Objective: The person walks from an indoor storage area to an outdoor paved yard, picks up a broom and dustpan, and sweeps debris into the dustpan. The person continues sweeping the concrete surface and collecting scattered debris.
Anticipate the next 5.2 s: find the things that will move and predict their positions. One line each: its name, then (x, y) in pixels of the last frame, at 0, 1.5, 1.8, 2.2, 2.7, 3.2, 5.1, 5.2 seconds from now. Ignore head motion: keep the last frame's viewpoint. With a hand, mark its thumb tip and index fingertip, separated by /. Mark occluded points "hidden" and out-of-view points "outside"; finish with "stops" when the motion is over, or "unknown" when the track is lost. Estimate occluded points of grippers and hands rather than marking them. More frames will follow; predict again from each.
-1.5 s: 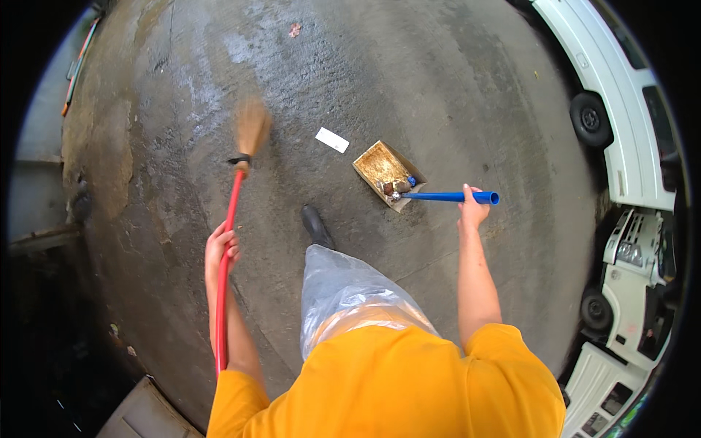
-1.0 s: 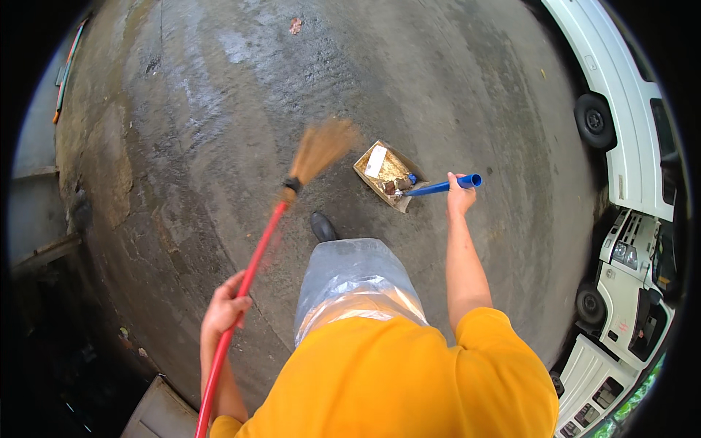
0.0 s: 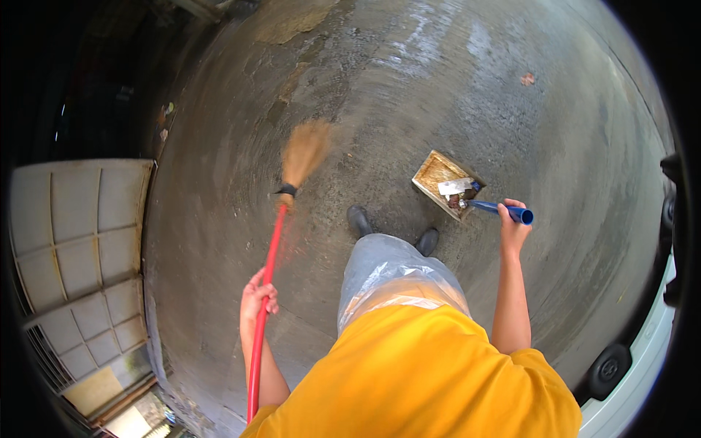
red-handled straw broom: (282, 215) (310, 181) (293, 180) (333, 173) outside outside (598, 75) (594, 74)
metal dustpan with blue handle: (448, 186) (448, 168) (494, 262) (504, 259) (535, 188) (558, 75) (529, 201) (527, 201)
white rectangular paper scrap: (452, 187) (437, 174) (474, 246) (484, 263) (509, 206) (540, 102) (528, 189) (525, 190)
reddish-brown dry leaf: (528, 79) (528, 79) (528, 79) (528, 79) (528, 79) (528, 79) (487, 206) (487, 207)
left hand: (271, 286)/(266, 267) (216, 249)/(235, 225) (219, 253)/(230, 221) (269, 212)/(282, 186) (341, 6)/(348, 0) outside (573, 35)/(575, 42) (575, 43)/(575, 49)
right hand: (500, 207)/(506, 204) (515, 225)/(517, 229) (509, 321)/(507, 325) (522, 334)/(520, 339) (579, 288)/(573, 296) (604, 136)/(603, 142) (491, 238)/(484, 234) (494, 239)/(487, 237)

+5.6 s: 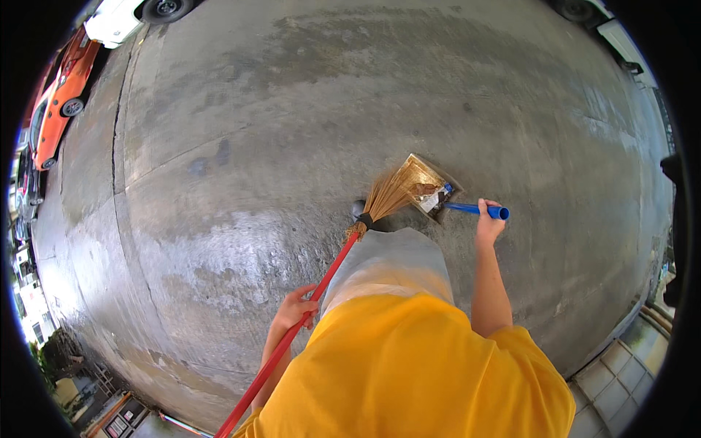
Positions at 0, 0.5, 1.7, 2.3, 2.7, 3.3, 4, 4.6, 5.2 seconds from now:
red-handled straw broom: (350, 241) (339, 221) (365, 204) (323, 164) (284, 184) (348, 250) (327, 288) (349, 276) (422, 333)
metal dustpan with blue handle: (428, 188) (442, 182) (470, 196) (459, 188) (416, 211) (414, 237) (417, 299) (424, 259) (457, 246)
white rectangular paper scrap: (430, 201) (447, 195) (474, 212) (461, 206) (412, 228) (411, 250) (414, 306) (422, 272) (455, 259)
reddish-brown dry leaf: (425, 189) (426, 187) (442, 205) (448, 190) (414, 197) (409, 214) (413, 265) (416, 236) (445, 223)
left hand: (314, 304)/(313, 283) (311, 275)/(311, 259) (337, 271)/(331, 251) (304, 247)/(297, 225) (261, 254)/(260, 231) (329, 296)/(325, 278) (317, 312)/(314, 299) (337, 330)/(333, 313) (433, 354)/(421, 338)
right hand: (483, 200)/(487, 203) (497, 204)/(501, 206) (508, 219)/(511, 224) (532, 201)/(532, 208) (487, 254)/(484, 257) (479, 265)/(478, 266) (455, 317)/(455, 317) (463, 260)/(467, 264) (512, 219)/(514, 217)

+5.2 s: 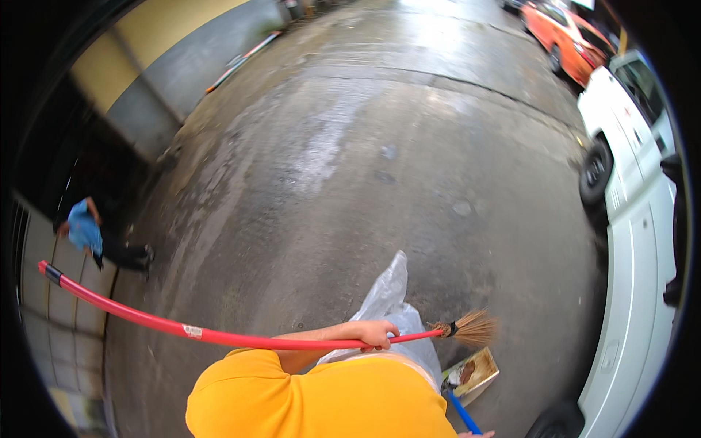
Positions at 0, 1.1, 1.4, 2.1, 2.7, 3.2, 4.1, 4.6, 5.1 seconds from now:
red-handled straw broom: (416, 336) (235, 204) (210, 211) (181, 173) (153, 182) (166, 165) (166, 151) stops
metal dustpan with blue handle: (470, 377) (332, 166) (281, 150) (224, 143) (204, 139) (198, 133) (194, 128) stops
white rectangular paper scrap: (455, 377) (332, 178) (282, 159) (224, 149) (205, 142) (198, 136) (194, 129) stops
reddish-brown dry leaf: (467, 372) (329, 168) (277, 154) (222, 146) (202, 141) (197, 135) (193, 129) stops
small yellow leaf: hidden hidden hidden (230, 142) (208, 135) (201, 129) (197, 123) stops
left hand: (386, 348)/(399, 337) (233, 233)/(233, 234) (214, 227)/(214, 232) (177, 188)/(178, 193) (151, 188)/(151, 194) (158, 172)/(161, 176) (158, 156)/(161, 161) stops
right hand: (499, 422)/(495, 426) (385, 144)/(389, 150) (323, 119)/(328, 122) (247, 116)/(251, 118) (221, 111)/(223, 112) (211, 108)/(213, 108) (202, 116)/(204, 115) stops

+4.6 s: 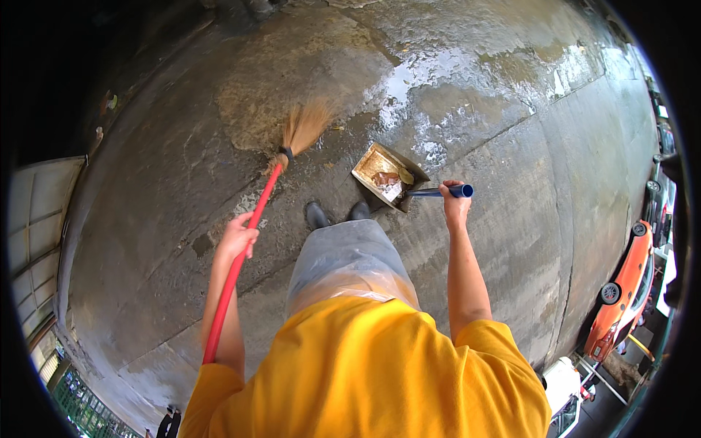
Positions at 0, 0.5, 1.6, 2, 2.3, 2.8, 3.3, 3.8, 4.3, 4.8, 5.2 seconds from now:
red-handled straw broom: (274, 176) (274, 180) (296, 244) (277, 257) (320, 257) (326, 247) (336, 233) (351, 232) (280, 240) (343, 271) (346, 288)
metal dustpan with blue handle: (389, 176) (388, 178) (398, 187) (408, 188) (409, 187) (413, 188) (414, 196) (416, 194) (423, 210) (423, 221) (417, 232)
white rectangular paper scrap: (391, 191) (390, 192) (400, 200) (414, 199) (415, 199) (418, 201) (412, 208) (412, 207) (430, 221) (430, 230) (422, 242)
reddish-brown dry leaf: (386, 178) (384, 181) (394, 187) (406, 188) (406, 189) (410, 190) (409, 196) (415, 204) (420, 211) (420, 221) (413, 234)
small yellow leaf: (405, 175) (405, 178) (415, 185) (425, 182) (425, 182) (429, 184) (428, 196) (426, 195) (439, 204) (439, 214) (433, 227)
left hand: (257, 238)/(254, 217) (256, 237)/(254, 214) (282, 298)/(274, 277) (284, 323)/(273, 303) (313, 333)/(300, 310) (314, 324)/(302, 299) (302, 301)/(296, 274) (314, 291)/(311, 266) (275, 318)/(261, 294) (317, 358)/(306, 332) (327, 345)/(320, 323)
right hand: (442, 188)/(446, 185) (442, 188)/(447, 186) (454, 199)/(458, 194) (453, 201)/(456, 194) (447, 196)/(451, 190) (454, 190)/(458, 188) (451, 196)/(454, 196) (460, 207)/(464, 204) (477, 242)/(482, 233) (462, 247)/(467, 239) (454, 250)/(458, 243)

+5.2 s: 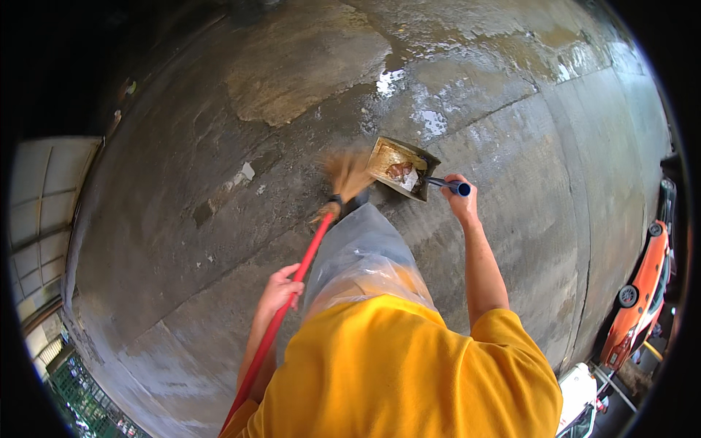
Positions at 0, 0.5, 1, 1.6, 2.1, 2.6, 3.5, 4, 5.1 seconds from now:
red-handled straw broom: (325, 223) (313, 211) (342, 240) (343, 225) (270, 190) (252, 173) (243, 131) (259, 123) (312, 106)
metal dustpan with blue handle: (403, 169) (412, 173) (421, 188) (422, 189) (392, 161) (356, 135) (352, 129) (353, 127) (389, 121)
white rectangular paper scrap: (410, 181) (419, 184) (428, 200) (427, 202) (396, 179) (360, 151) (354, 141) (357, 138) (384, 135)
reddish-brown dry leaf: (399, 171) (409, 174) (419, 190) (419, 192) (388, 165) (353, 139) (347, 130) (348, 129) (382, 122)
small yellow leaf: (419, 163) (430, 169) (439, 186) (439, 188) (411, 166) (373, 135) (369, 127) (370, 126) (402, 134)
left hand: (299, 286)/(296, 264) (276, 312)/(271, 284) (314, 304)/(309, 282) (317, 292)/(312, 267) (253, 282)/(243, 259) (231, 242)/(232, 226) (221, 173)/(225, 160) (234, 165)/(240, 150) (252, 166)/(260, 148)
right hand: (446, 189)/(450, 180) (449, 185)/(455, 178) (452, 190)/(457, 185) (459, 197)/(466, 194) (461, 165)/(464, 165) (422, 136)/(427, 134) (406, 131)/(412, 130) (401, 132)/(409, 131) (474, 145)/(477, 150)

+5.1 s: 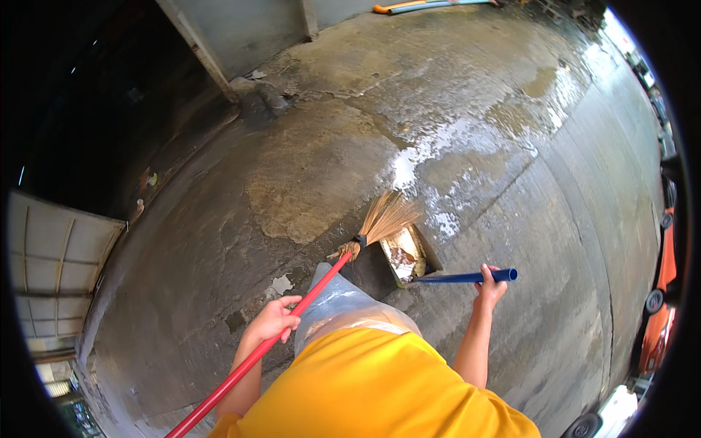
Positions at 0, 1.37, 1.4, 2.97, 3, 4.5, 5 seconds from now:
red-handled straw broom: (342, 261) (277, 95) (285, 101) (320, 48) (328, 46) (397, 58) (399, 53)
metal dustpan with blue handle: (409, 255) (350, 86) (350, 86) (373, 99) (375, 100) (387, 114) (388, 112)
white rectangular paper scrap: (405, 269) (350, 94) (350, 94) (363, 104) (365, 105) (374, 112) (376, 111)
reddish-brown dry leaf: (402, 257) (347, 88) (347, 88) (370, 98) (371, 99) (386, 113) (387, 110)
small yellow leaf: (421, 266) (362, 88) (362, 88) (377, 108) (378, 110) (383, 123) (385, 122)
left hand: (298, 321)/(300, 299) (259, 113)/(260, 115) (262, 117)/(264, 119) (259, 62)/(272, 59) (271, 59)/(282, 58) (366, 39)/(377, 49) (361, 29)/(373, 38)
right hand: (484, 265)/(487, 268) (389, 87)/(394, 87) (388, 86)/(393, 87) (411, 127)/(414, 129) (409, 127)/(412, 129) (384, 143)/(385, 146) (382, 136)/(381, 141)

